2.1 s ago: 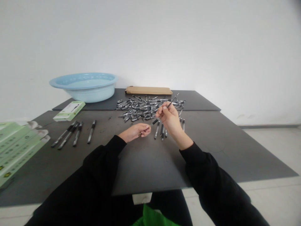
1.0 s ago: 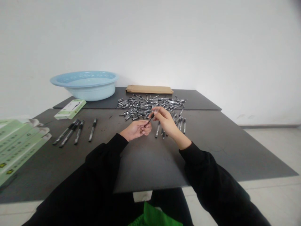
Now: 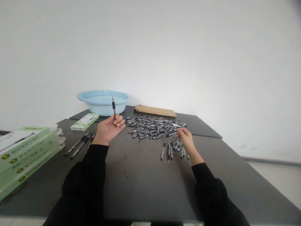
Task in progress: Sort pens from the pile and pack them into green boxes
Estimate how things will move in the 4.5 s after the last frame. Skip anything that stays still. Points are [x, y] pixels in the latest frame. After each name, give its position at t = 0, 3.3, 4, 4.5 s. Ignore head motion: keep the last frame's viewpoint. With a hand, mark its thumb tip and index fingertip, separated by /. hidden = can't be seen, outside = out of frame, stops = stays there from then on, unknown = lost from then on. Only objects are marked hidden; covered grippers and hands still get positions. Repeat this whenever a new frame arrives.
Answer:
clear pen with black grip: [114, 109] [91, 113] [132, 132] [150, 143]
left hand: [116, 115]/[116, 119] [91, 117]/[91, 121] [133, 132]/[132, 136] [148, 145]/[146, 150]
right hand: [178, 130]/[178, 132] [131, 111]/[132, 112] [162, 138]/[161, 138] [167, 140]/[167, 141]

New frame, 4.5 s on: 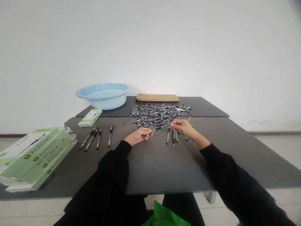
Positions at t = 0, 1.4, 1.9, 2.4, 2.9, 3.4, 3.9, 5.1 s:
clear pen with black grip: [153, 131] [156, 131] [156, 132] [158, 131] [158, 131] [158, 132] [159, 132] [160, 133]
left hand: [151, 132]/[151, 136] [153, 133]/[153, 138] [154, 133]/[154, 138] [154, 133]/[156, 137] [155, 130]/[155, 136] [157, 129]/[156, 134] [159, 132]/[160, 136] [160, 132]/[163, 137]

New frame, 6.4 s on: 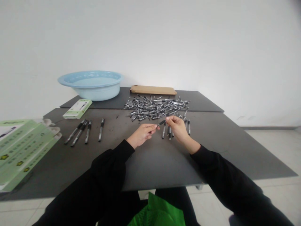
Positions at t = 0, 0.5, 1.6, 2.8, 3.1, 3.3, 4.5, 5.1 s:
clear pen with black grip: [159, 125] [159, 124] [155, 122] [151, 123] [154, 123] [155, 124] [155, 124] [153, 125]
clear pen cap: hidden hidden [179, 125] [166, 127] [163, 128] [163, 129] [163, 129] [166, 129]
left hand: [159, 126]/[159, 130] [159, 126]/[158, 131] [155, 124]/[155, 127] [158, 124]/[154, 128] [161, 126]/[157, 131] [162, 127]/[158, 130] [162, 130]/[159, 132] [154, 131]/[150, 135]
right hand: [166, 117]/[167, 122] [166, 117]/[167, 123] [182, 127]/[179, 128] [166, 128]/[165, 127] [163, 129]/[162, 128] [163, 130]/[162, 129] [164, 131]/[163, 130] [167, 130]/[165, 130]

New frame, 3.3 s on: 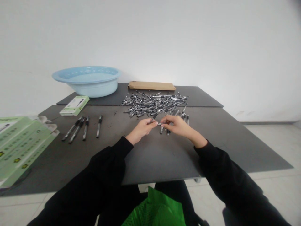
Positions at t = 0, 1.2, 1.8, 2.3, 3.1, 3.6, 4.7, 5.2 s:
clear pen with black grip: [153, 119] [153, 120] [151, 121] [150, 122] [155, 123] [158, 123] [157, 124] [156, 126]
clear pen cap: [161, 124] [161, 125] [165, 124] [165, 125] [166, 117] [165, 121] hidden hidden
green and white pen box: [12, 127] [12, 127] [12, 127] [12, 127] [12, 127] [12, 127] [12, 127] outside
left hand: [160, 122]/[156, 126] [160, 125]/[157, 128] [153, 127]/[148, 130] [149, 128]/[147, 131] [155, 124]/[154, 131] [156, 125]/[155, 131] [154, 125]/[155, 123] unknown
right hand: [161, 125]/[160, 125] [163, 126]/[161, 126] [165, 126]/[163, 125] [165, 126]/[163, 126] [168, 117]/[167, 116] [165, 121]/[164, 120] [159, 113]/[160, 120] [150, 120]/[154, 123]

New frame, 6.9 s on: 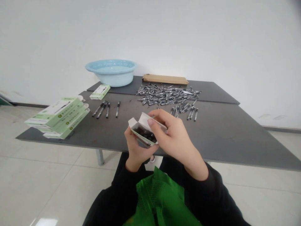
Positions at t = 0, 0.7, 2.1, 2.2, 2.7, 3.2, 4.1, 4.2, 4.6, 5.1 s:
green and white pen box: [145, 133] [135, 138] [145, 149] [145, 148] [139, 154] [140, 153] [141, 152] stops
left hand: [157, 141]/[138, 124] [153, 141]/[137, 121] [164, 161]/[145, 128] [164, 160]/[149, 129] [161, 165]/[146, 134] [161, 163]/[145, 135] [161, 163]/[144, 135] [162, 164]/[144, 135] stops
right hand: [150, 123]/[145, 116] [146, 138]/[142, 131] [170, 145]/[159, 139] [168, 147]/[157, 141] [152, 151]/[141, 140] [151, 154]/[141, 145] [153, 157]/[144, 147] [153, 160]/[145, 147] [155, 162]/[146, 153] [165, 165]/[153, 158]

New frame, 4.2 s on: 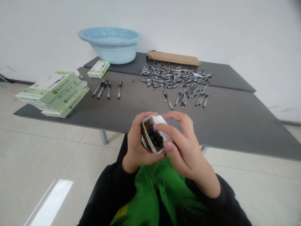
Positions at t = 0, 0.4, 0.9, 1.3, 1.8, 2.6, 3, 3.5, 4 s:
green and white pen box: [154, 134] [153, 134] [156, 134] [155, 134] [154, 134] [154, 134] [154, 134] [133, 125] [117, 124]
left hand: [172, 149]/[152, 116] [172, 150]/[152, 118] [172, 149]/[150, 117] [173, 151]/[150, 118] [171, 155]/[149, 117] [171, 152]/[150, 117] [172, 154]/[148, 118] [146, 135]/[125, 109] [127, 131]/[109, 108]
right hand: [163, 144]/[153, 130] [165, 147]/[154, 136] [178, 151]/[163, 143] [174, 152]/[162, 146] [154, 156]/[148, 136] [163, 162]/[153, 144] [166, 161]/[156, 150] [185, 132]/[176, 123] [172, 102]/[168, 103]

